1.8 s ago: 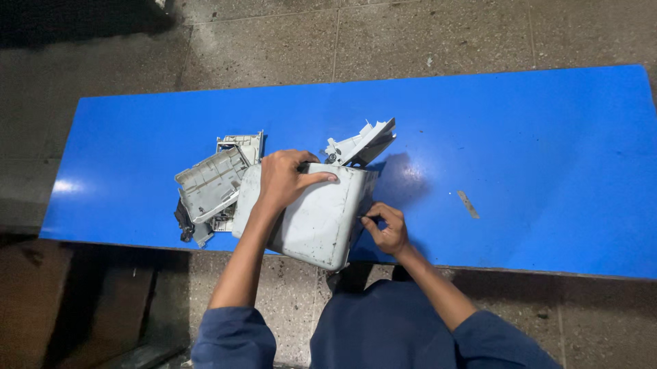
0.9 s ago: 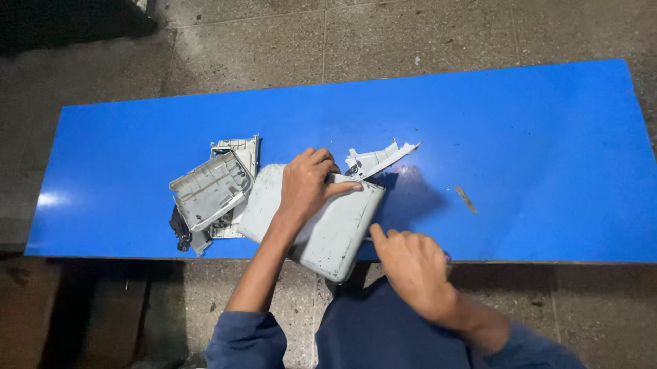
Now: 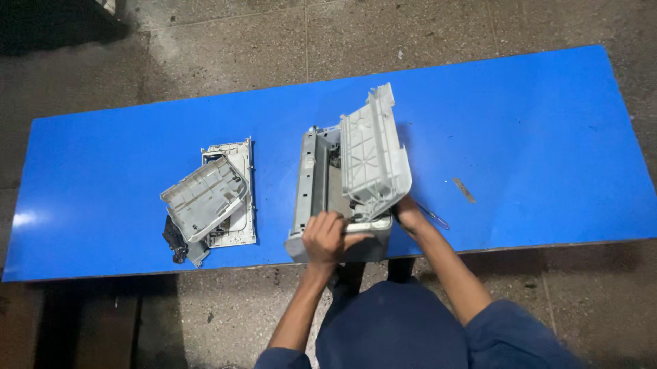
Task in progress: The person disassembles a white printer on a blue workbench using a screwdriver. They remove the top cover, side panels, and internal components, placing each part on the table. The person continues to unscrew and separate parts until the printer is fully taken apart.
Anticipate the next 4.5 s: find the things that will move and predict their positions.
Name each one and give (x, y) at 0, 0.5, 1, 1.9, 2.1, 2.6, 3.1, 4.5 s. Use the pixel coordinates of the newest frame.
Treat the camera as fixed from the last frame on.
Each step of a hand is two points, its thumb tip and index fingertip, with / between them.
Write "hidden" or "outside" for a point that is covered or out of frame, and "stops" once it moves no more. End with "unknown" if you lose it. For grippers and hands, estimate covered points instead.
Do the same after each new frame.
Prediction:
white printer body: (347, 184) (363, 184) (363, 188) (356, 192) (356, 210) (360, 205) (351, 196) (351, 209)
white plastic side cover: (344, 242) (364, 246) (363, 253) (353, 261) (353, 279) (354, 229) (349, 196) (355, 171)
pink-handled screwdriver: (434, 216) (434, 216) (434, 216) (434, 216) (434, 216) (434, 216) (429, 222) (364, 229)
left hand: (372, 233)/(345, 223) (362, 255)/(351, 242) (340, 256)/(340, 254) (337, 272)/(327, 263) (344, 289)/(326, 276) (357, 195)/(334, 183) (347, 151)/(335, 149) (355, 141)/(335, 126)
right hand: (402, 194)/(391, 185) (400, 192)/(388, 186) (403, 193)/(392, 186) (364, 272)/(386, 254) (370, 280)/(395, 259) (381, 183)/(409, 183) (425, 216)/(433, 203) (362, 225)/(361, 229)

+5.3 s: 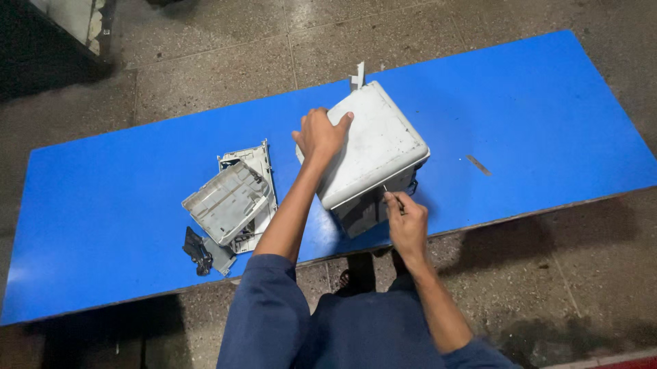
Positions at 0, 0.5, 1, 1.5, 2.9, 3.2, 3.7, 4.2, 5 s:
white printer body: (370, 184) (367, 181) (377, 174) (377, 175) (368, 187) (404, 156) (396, 144) (382, 158) (391, 168)
white plastic side cover: (364, 146) (364, 146) (371, 137) (371, 141) (364, 155) (357, 109) (351, 146) (277, 178) (213, 186)
pink-handled screwdriver: (390, 196) (391, 196) (375, 207) (370, 208) (403, 193) (412, 166) (414, 182) (415, 195) (420, 207)
left hand: (352, 113)/(329, 112) (351, 114)/(326, 110) (351, 115)/(331, 111) (353, 118)/(331, 111) (341, 130)/(325, 124) (324, 92)/(315, 98) (303, 113)/(308, 128) (269, 159)/(278, 158) (236, 193)/(224, 191)
right hand: (383, 193)/(383, 198) (390, 195)/(389, 195) (367, 207)/(367, 210) (359, 203)/(367, 206) (400, 191)/(405, 191) (402, 180)/(408, 182) (397, 188)/(400, 172) (394, 197)/(405, 180) (411, 210)/(420, 192)

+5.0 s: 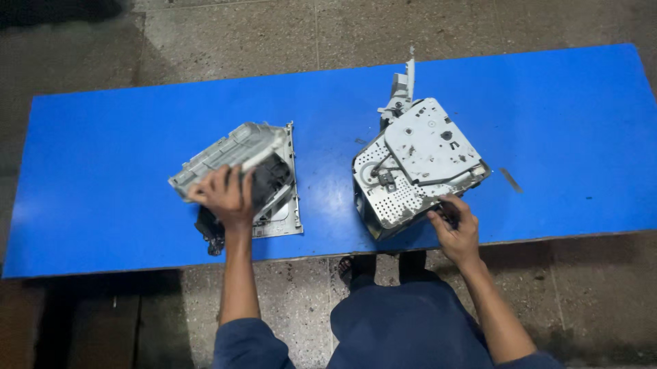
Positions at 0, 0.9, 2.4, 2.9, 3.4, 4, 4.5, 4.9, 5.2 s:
white printer body: (419, 166) (429, 164) (452, 178) (457, 181) (461, 182) (463, 183) (448, 178) (447, 194) (439, 207)
white plastic side cover: (231, 162) (252, 169) (255, 161) stops
left hand: (251, 170)/(239, 167) (268, 202)/(254, 197) (405, 216)/(394, 199) (406, 221)/(397, 206) (409, 222)/(402, 209) (413, 223)/(399, 204) (409, 225)/(388, 200) (368, 200)/(390, 207) (380, 209)/(396, 205)
right hand: (432, 213)/(446, 197) (440, 213)/(457, 194) (502, 179)/(488, 156) (521, 207)/(514, 182) (468, 271)/(467, 230) (525, 206)/(521, 184) (503, 193)/(496, 179) (511, 219)/(507, 200) (502, 244)/(502, 222)

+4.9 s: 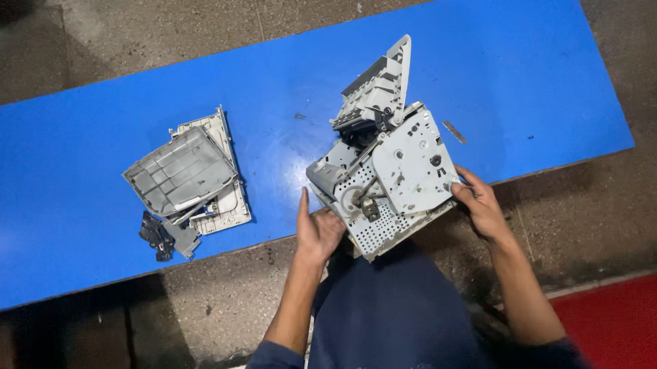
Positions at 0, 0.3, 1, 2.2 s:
white printer body: (386, 174) (383, 187) (335, 122) (377, 135)
pink-handled screwdriver: hidden hidden (424, 163) (468, 169)
left hand: (309, 193)/(337, 195) (329, 197)/(345, 190) (316, 175)/(317, 168) (404, 189)/(405, 186)
right hand: (452, 189)/(449, 169) (449, 213)/(450, 190) (433, 187)/(440, 169) (453, 168)/(457, 162)

